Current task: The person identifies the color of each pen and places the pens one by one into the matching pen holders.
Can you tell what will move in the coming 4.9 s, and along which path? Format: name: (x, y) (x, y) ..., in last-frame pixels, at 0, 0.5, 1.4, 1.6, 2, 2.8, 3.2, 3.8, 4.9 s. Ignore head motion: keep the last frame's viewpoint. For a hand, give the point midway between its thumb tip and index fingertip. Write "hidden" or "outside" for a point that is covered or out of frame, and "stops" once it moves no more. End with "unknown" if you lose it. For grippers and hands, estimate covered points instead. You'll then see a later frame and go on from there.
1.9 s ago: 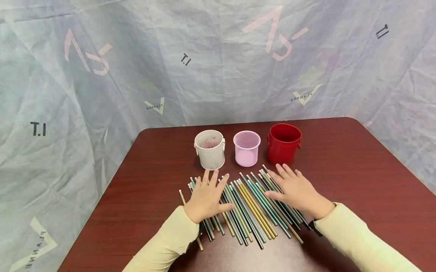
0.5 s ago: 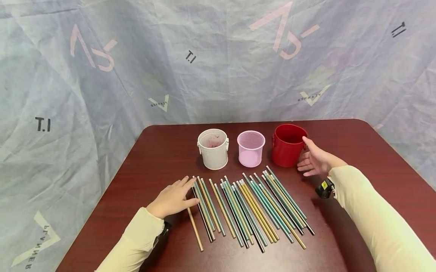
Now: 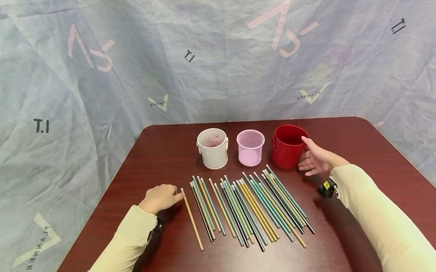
yellow pencil: (192, 219) (192, 219) (193, 219) (191, 219) (182, 208) (185, 138) (190, 127) (197, 132) (202, 143)
left hand: (179, 199) (181, 200) (181, 196) (181, 196) (186, 184) (167, 125) (173, 118) (185, 127) (194, 143)

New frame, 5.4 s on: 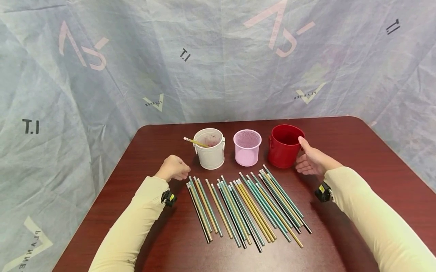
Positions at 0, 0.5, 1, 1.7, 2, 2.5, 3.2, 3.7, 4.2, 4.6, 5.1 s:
teal pencil: (200, 205) (200, 205) (200, 205) (202, 206) (206, 205) (214, 180) (258, 125) (274, 134) (278, 139) stops
left hand: (189, 171) (187, 185) (191, 186) (196, 187) (200, 186) (214, 160) (248, 118) (269, 128) (269, 130) (253, 140) (210, 177)

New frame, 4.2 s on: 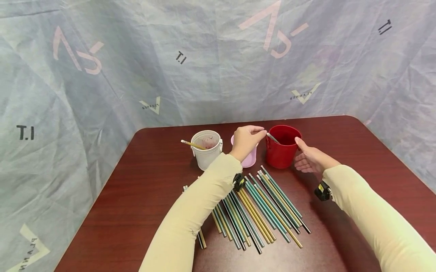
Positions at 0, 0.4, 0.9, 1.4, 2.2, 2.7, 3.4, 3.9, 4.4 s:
black pencil: (200, 240) (200, 240) (200, 240) (200, 240) (177, 218) (178, 187) (198, 126) (229, 125) (237, 143)
left hand: (266, 131) (250, 141) (208, 179) (184, 192) (185, 194) (188, 167) (187, 115) (224, 116) (235, 134)

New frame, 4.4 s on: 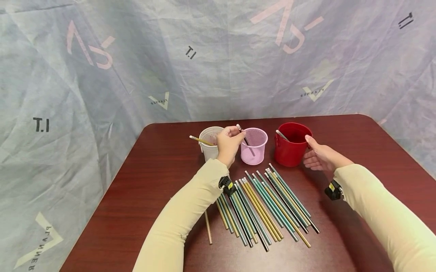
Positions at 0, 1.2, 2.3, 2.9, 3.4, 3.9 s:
yellow pencil: (207, 221) (207, 221) (192, 197) (192, 148) (181, 113) (204, 120)
left hand: (244, 131) (206, 178) (204, 180) (182, 136) (169, 101) (202, 104)

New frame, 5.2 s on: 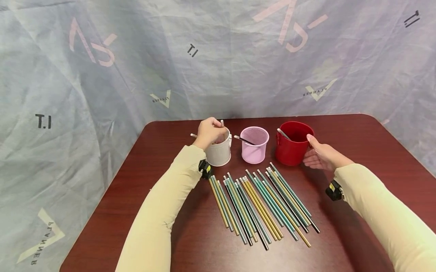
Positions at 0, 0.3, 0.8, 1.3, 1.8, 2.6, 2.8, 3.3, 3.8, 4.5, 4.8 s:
yellow pencil: (223, 126) (217, 138) (208, 139) stops
yellow pencil: (217, 200) (217, 200) (217, 200) (217, 200) (217, 200) (211, 182) (210, 168) (182, 116) (180, 110) (195, 132) (198, 132)
left hand: (224, 130) (219, 133) (207, 137) (203, 145) (210, 186) (211, 168) (207, 153) (172, 113) (170, 107) (187, 127) (188, 126)

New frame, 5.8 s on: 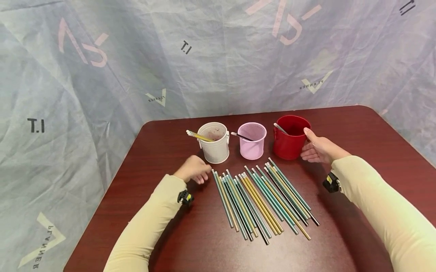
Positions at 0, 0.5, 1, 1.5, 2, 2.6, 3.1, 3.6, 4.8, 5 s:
teal pencil: (222, 199) (224, 200) (218, 190) (226, 148) (244, 119) (269, 122) (275, 124) (278, 126) (283, 130) (283, 130)
left hand: (209, 172) (216, 186) (221, 175) (218, 142) (236, 115) (264, 119) (273, 120) (275, 124) (239, 168) (223, 176)

